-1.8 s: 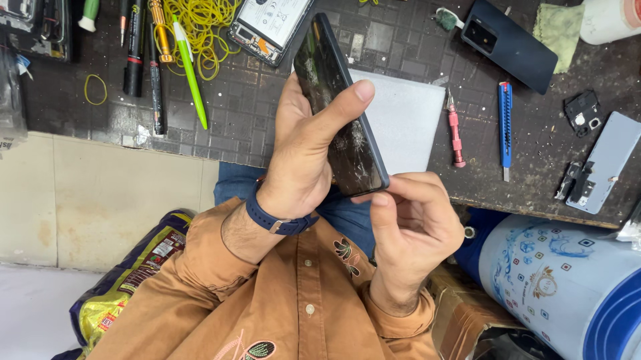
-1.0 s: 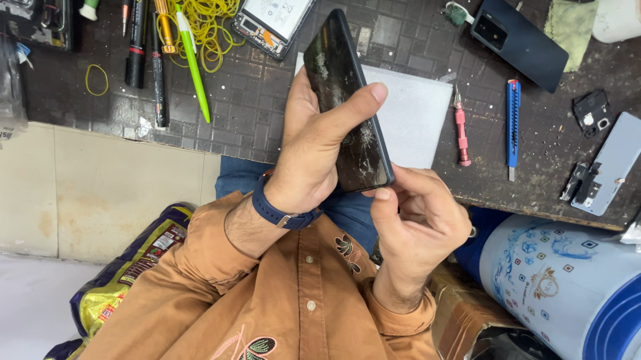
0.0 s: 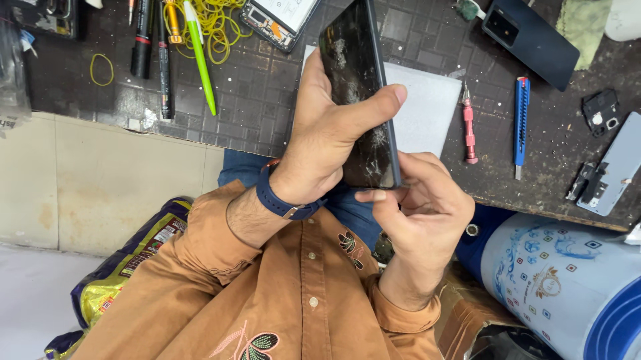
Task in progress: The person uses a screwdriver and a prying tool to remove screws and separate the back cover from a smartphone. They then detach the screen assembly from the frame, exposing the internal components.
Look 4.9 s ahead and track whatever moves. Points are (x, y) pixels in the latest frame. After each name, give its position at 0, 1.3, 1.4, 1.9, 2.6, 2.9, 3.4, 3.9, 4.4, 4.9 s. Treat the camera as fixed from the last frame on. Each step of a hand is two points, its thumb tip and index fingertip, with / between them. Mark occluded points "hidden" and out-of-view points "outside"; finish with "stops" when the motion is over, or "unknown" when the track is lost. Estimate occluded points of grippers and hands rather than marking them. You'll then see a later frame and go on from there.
black smartphone with cracked screen and open back: (361, 95) (373, 109) (373, 111) (374, 111) (375, 113) (376, 108) (378, 110) (399, 132) (403, 145) (398, 149)
left hand: (400, 95)/(371, 54) (406, 106)/(395, 76) (405, 103)/(390, 77) (404, 105)/(385, 77) (410, 116)/(389, 67) (415, 122)/(382, 53) (415, 132)/(384, 42) (429, 164)/(409, 68) (423, 158)/(408, 84) (417, 189)/(417, 98)
right hand: (378, 186)/(395, 148) (393, 198)/(417, 185) (391, 197)/(414, 185) (390, 198)/(415, 188) (397, 202)/(414, 203) (399, 200)/(414, 203) (398, 206)/(420, 176) (395, 204)/(412, 170) (418, 164)/(416, 167) (443, 150)/(453, 135)

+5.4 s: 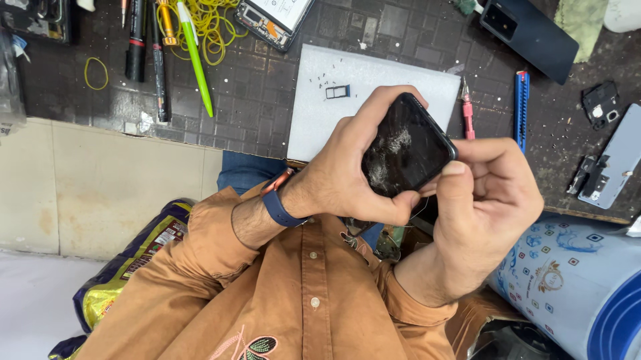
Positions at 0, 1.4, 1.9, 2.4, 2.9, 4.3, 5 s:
black smartphone with cracked screen and open back: (399, 156) (428, 147) (406, 91) (376, 102) (378, 106) (357, 100) (369, 118)
left hand: (409, 199)/(412, 106) (416, 181)/(471, 111) (351, 80)/(358, 57) (387, 49)/(386, 65) (395, 67)/(382, 51) (394, 108)/(352, 8) (398, 154)/(360, 31)
right hand: (453, 155)/(452, 154) (433, 184)/(465, 162) (407, 180)/(437, 179) (366, 194)/(396, 179) (390, 183)/(413, 166) (384, 195)/(389, 152) (385, 175)/(391, 156)

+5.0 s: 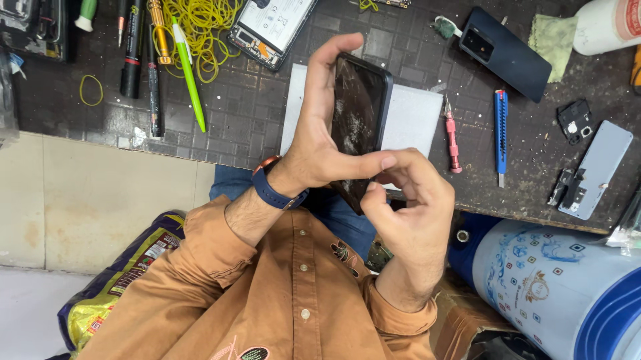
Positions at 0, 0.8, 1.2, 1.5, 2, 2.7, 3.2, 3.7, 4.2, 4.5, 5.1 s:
black smartphone with cracked screen and open back: (359, 128) (354, 138) (351, 138) (356, 139) (366, 137) (371, 141) (376, 143) (374, 142) (376, 146) (376, 147) (380, 150)
left hand: (387, 161)/(349, 47) (369, 172)/(359, 59) (371, 173)/(359, 60) (376, 175)/(365, 64) (383, 176)/(377, 61) (388, 183)/(383, 69) (385, 185)/(393, 74) (379, 190)/(398, 80) (379, 189)/(397, 91) (378, 188)/(397, 92) (381, 192)/(403, 99)
right hand: (376, 182)/(380, 163) (365, 175)/(366, 172) (386, 165)/(394, 125) (382, 161)/(395, 125) (393, 157)/(404, 132) (402, 151)/(410, 140) (418, 147)/(432, 123) (421, 147)/(424, 140) (429, 152)/(427, 150) (430, 154)/(427, 156) (434, 161)/(436, 158)

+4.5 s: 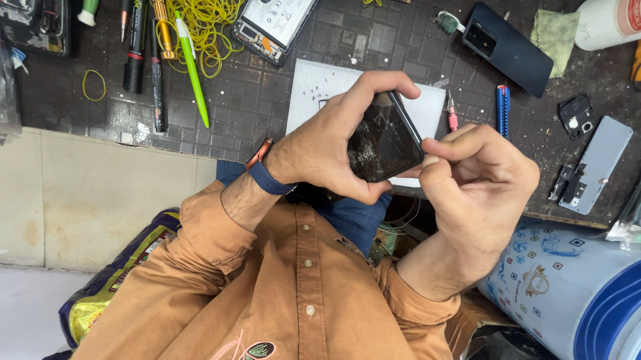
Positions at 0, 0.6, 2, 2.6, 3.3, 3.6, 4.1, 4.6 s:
black smartphone with cracked screen and open back: (382, 145) (386, 148) (334, 151) (329, 144) (381, 157) (380, 160) stops
pink precision screwdriver: (453, 123) (453, 123) (453, 123) (453, 123) (490, 122) (472, 104) (440, 95) (440, 94)
left hand: (383, 186)/(405, 90) (386, 189)/(410, 97) (290, 140)/(403, 98) (300, 117)/(350, 71) (375, 119)/(404, 95) (370, 117)/(407, 102) stops
right hand: (435, 152)/(433, 154) (439, 159)/(441, 155) (437, 187)/(427, 182) (454, 132)/(470, 123) (485, 134)/(493, 134) (461, 118)/(485, 113) (437, 112)/(486, 102) (439, 114)/(487, 101)

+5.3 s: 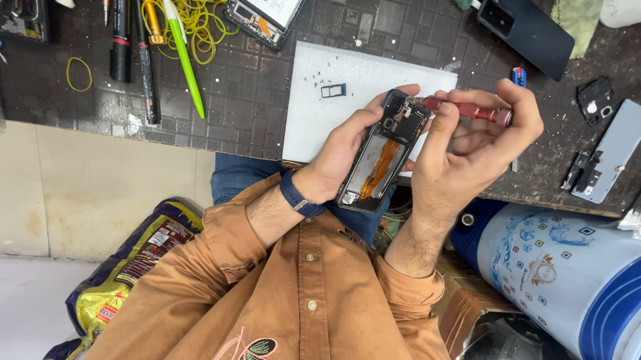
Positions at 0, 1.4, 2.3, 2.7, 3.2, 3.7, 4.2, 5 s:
pink precision screwdriver: (463, 109) (456, 102) (454, 94) (458, 95) (453, 93) (453, 95) (449, 100) (457, 95)
right hand: (451, 101)/(500, 91) (460, 98)/(513, 103) (454, 95)/(498, 81) (461, 93)/(520, 94) (450, 90)/(504, 91) (448, 89)/(504, 100) (456, 92)/(507, 94) (458, 96)/(511, 99)

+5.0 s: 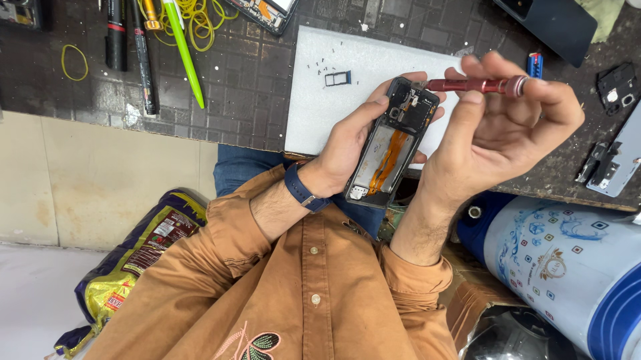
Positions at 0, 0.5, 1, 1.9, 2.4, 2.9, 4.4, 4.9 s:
black smartphone with cracked screen and open back: (393, 142) (391, 142) (391, 144) (390, 144) (393, 144) (390, 148) (327, 140) (340, 138)
pink precision screwdriver: (471, 86) (467, 90) (469, 88) (467, 85) (471, 77) (496, 94) (497, 106) (480, 99)
left hand: (381, 97)/(423, 74) (380, 96)/(422, 73) (381, 98)/(422, 76) (379, 97)/(421, 75) (382, 97)/(423, 75) (377, 101)/(422, 79) (286, 97)/(338, 54) (302, 91)/(346, 62)
right hand: (470, 86)/(528, 90) (467, 83)/(525, 94) (468, 84)/(522, 93) (468, 87)/(523, 92) (461, 83)/(520, 86) (501, 89)/(567, 102) (502, 105)/(506, 119) (484, 114)/(485, 117)

